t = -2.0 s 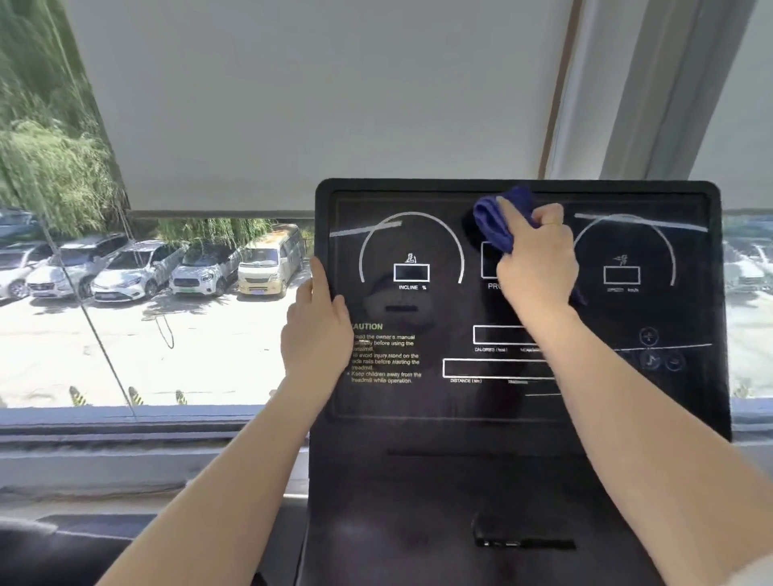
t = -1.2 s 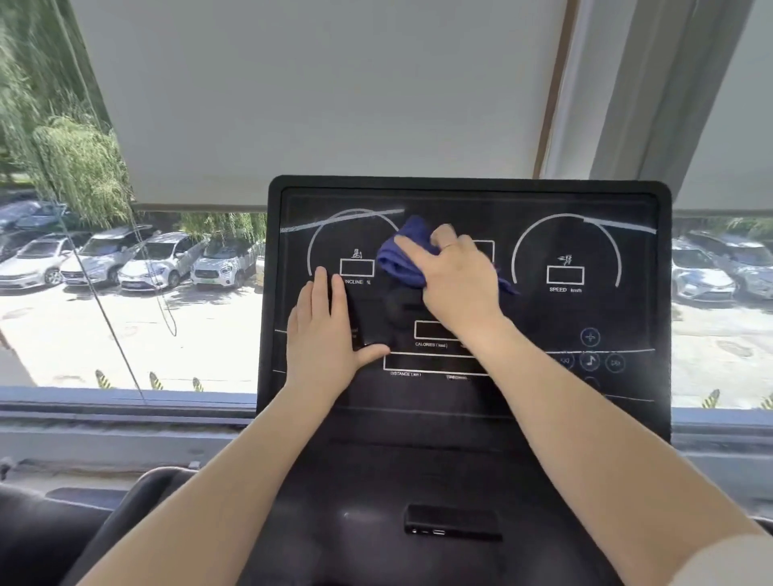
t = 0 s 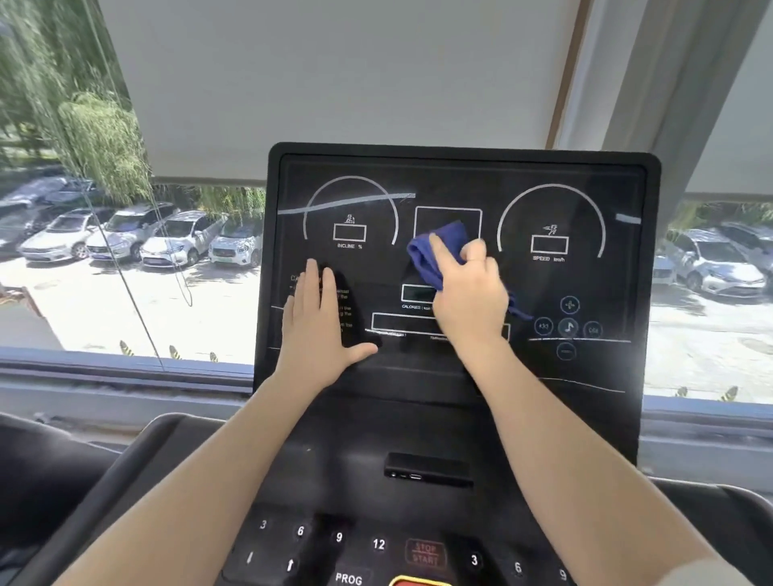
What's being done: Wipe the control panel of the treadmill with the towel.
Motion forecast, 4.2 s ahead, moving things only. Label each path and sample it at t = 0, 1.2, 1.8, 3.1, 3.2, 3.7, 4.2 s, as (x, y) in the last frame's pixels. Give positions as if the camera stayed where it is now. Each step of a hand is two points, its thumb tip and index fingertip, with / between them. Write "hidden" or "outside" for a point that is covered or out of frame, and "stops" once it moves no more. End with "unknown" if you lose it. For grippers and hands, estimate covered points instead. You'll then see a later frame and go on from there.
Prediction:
blue towel: (444, 256) (468, 395) (397, 390) (527, 350) (500, 362) (488, 310) (485, 291)
left hand: (375, 340)/(324, 261) (393, 413)/(383, 411) (301, 395)/(313, 380) (441, 399)/(422, 401) (444, 395)/(427, 398) (454, 333)/(421, 252) (461, 327)/(415, 229)
right hand: (445, 296)/(431, 246) (477, 418)/(443, 391) (396, 408)/(368, 384) (542, 389)/(515, 336) (528, 391)/(487, 350) (506, 345)/(476, 300) (507, 309)/(472, 283)

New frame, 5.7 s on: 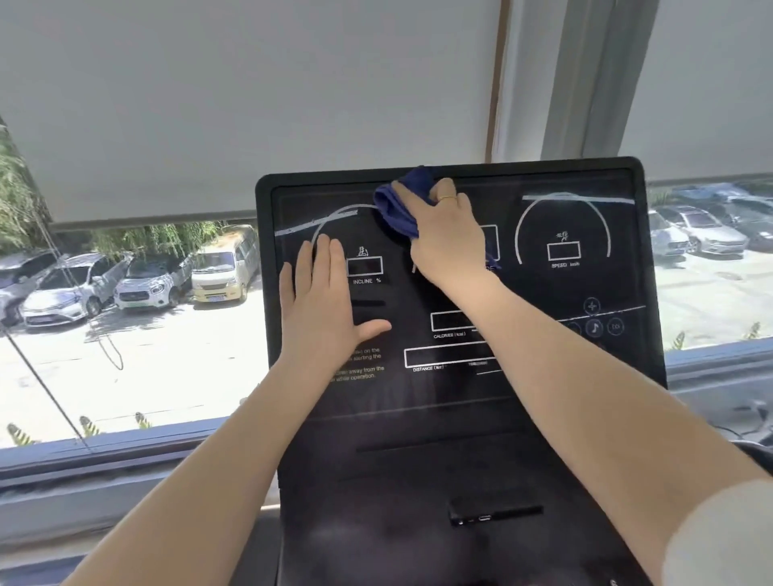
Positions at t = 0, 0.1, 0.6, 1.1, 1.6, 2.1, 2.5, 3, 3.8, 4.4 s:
blue towel: (413, 205) (448, 197) (542, 204) (600, 244) (600, 345) (553, 299) (520, 272) (493, 222) (436, 198) (331, 213)
left hand: (393, 316)/(330, 231) (408, 302)/(336, 226) (524, 295)/(470, 217) (558, 318)/(505, 229) (547, 328)/(496, 239) (524, 306)/(498, 227) (469, 304)/(436, 244) (461, 302)/(406, 254) (315, 287)/(285, 247) (254, 294)/(268, 260)
right hand: (422, 225)/(399, 173) (463, 219)/(440, 168) (554, 222)/(533, 174) (616, 250)/(575, 234) (613, 357)/(575, 342) (562, 339)/(542, 289) (520, 296)/(511, 246) (504, 250)/(496, 201) (446, 221)/(433, 174) (342, 231)/(325, 187)

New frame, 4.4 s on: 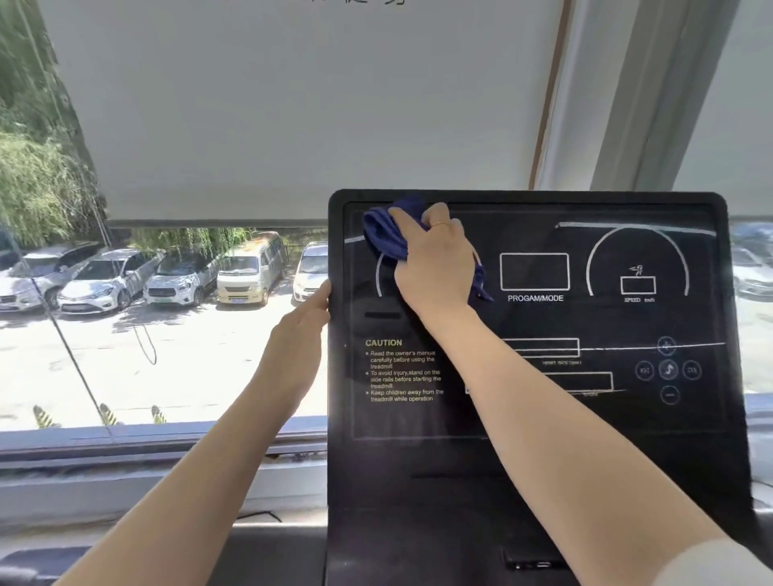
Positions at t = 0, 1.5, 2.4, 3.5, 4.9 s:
blue towel: (400, 231) (504, 312) (531, 273) (435, 425) (442, 529)
left hand: (321, 306)/(335, 273) (385, 403)/(351, 333) (375, 401)/(352, 348) (326, 463)/(336, 394) (361, 526)/(364, 445)
right hand: (410, 249)/(396, 204) (506, 344)/(500, 296) (530, 301)/(535, 250) (454, 450)/(424, 401) (471, 551)/(424, 527)

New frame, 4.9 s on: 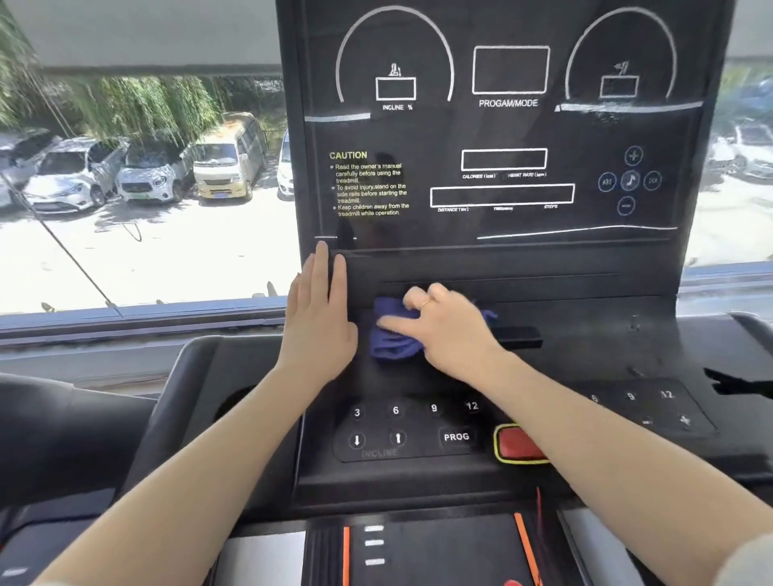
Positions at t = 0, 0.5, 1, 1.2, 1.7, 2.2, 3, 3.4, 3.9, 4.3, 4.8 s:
blue towel: (408, 327) (451, 339) (539, 351) (605, 305) (628, 299) (648, 320) (527, 398) (437, 386) (359, 408) (394, 388) (417, 401)
left hand: (338, 324)/(337, 260) (399, 333)/(404, 282) (499, 339)/(476, 278) (519, 347)/(473, 277) (514, 343)/(490, 277) (515, 344)/(492, 277) (461, 325)/(459, 275) (324, 384)/(319, 350) (301, 394)/(311, 367) (305, 381)/(322, 367) (329, 393)/(329, 366)
right hand: (432, 343)/(393, 325) (469, 351)/(430, 341) (566, 364)/(520, 348) (642, 318)/(587, 303) (664, 304)/(611, 292) (677, 337)/(630, 313) (546, 402)/(501, 376) (431, 398)/(419, 357) (356, 418)/(347, 382) (390, 397)/(386, 374) (427, 430)/(424, 404)

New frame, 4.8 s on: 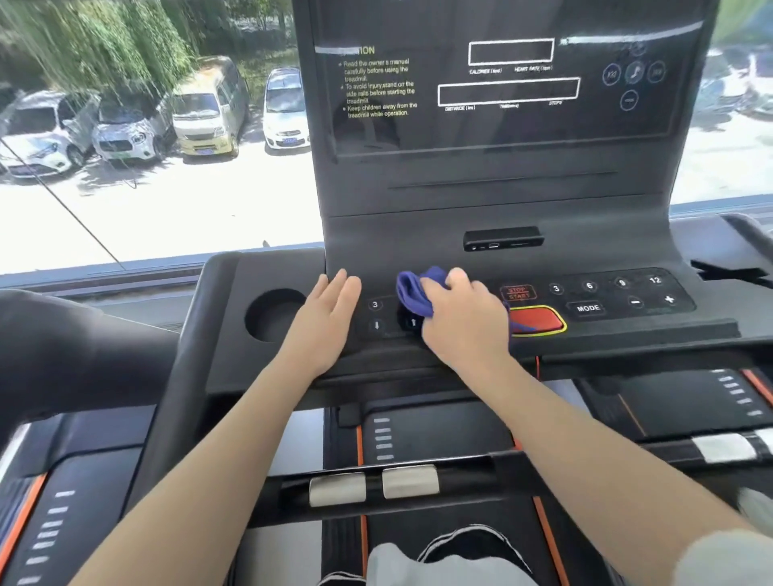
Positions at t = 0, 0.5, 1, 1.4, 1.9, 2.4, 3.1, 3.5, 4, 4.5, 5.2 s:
blue towel: (429, 294) (519, 266) (598, 274) (574, 305) (575, 314) (656, 311) (620, 205) (612, 177) (529, 178) (497, 175) (430, 148)
left hand: (350, 282)/(347, 265) (411, 296)/(385, 265) (520, 346)/(470, 269) (543, 340)/(477, 263) (600, 332)/(524, 261) (631, 329)/(593, 256) (657, 312)/(580, 262) (568, 236)/(533, 207) (481, 216)/(455, 203) (446, 205)/(444, 163) (351, 167)/(316, 126)
right hand: (438, 317)/(435, 297) (536, 274)/(503, 246) (619, 280)/(580, 261) (610, 315)/(554, 301) (569, 355)/(563, 300) (688, 326)/(638, 295) (638, 230)/(617, 194) (641, 202)/(614, 166) (541, 191)/(515, 171) (514, 187)/(489, 161) (453, 166)/(426, 125)

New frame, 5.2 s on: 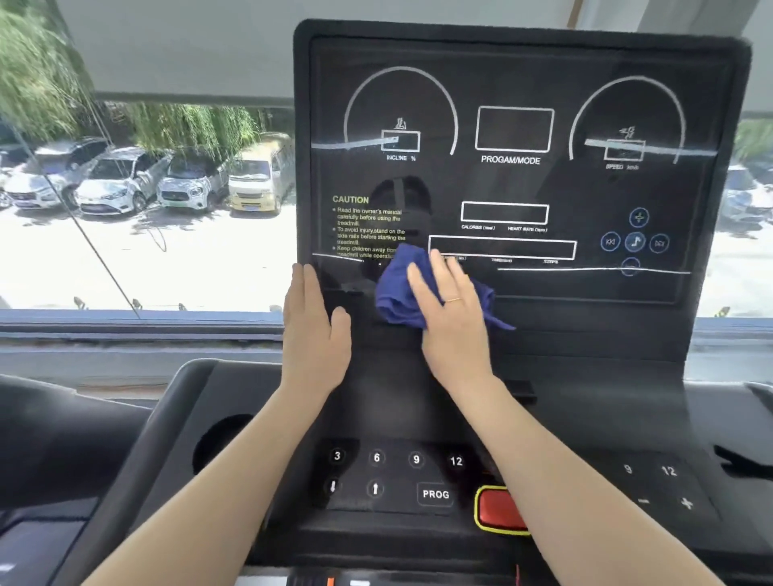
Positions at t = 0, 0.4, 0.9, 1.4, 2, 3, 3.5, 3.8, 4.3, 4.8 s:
blue towel: (418, 290) (391, 229) (411, 219) (409, 318) (399, 287) (364, 129) (363, 104) (451, 83) (479, 115) (510, 164)
left hand: (332, 303)/(303, 260) (318, 253)/(311, 202) (349, 215)/(352, 184) (413, 283)/(417, 308) (384, 247)/(388, 210) (320, 199)/(301, 135) (316, 200)/(305, 144) (319, 192)/(301, 150) (435, 217)/(398, 144) (477, 263)/(474, 248)
right hand: (440, 311)/(416, 267) (416, 236)/(386, 205) (429, 189)/(420, 193) (425, 286)/(399, 274) (396, 273)/(422, 228) (342, 143)/(336, 102) (346, 124)/(335, 79) (436, 102)/(443, 57) (478, 137)/(468, 98) (509, 188)/(491, 150)

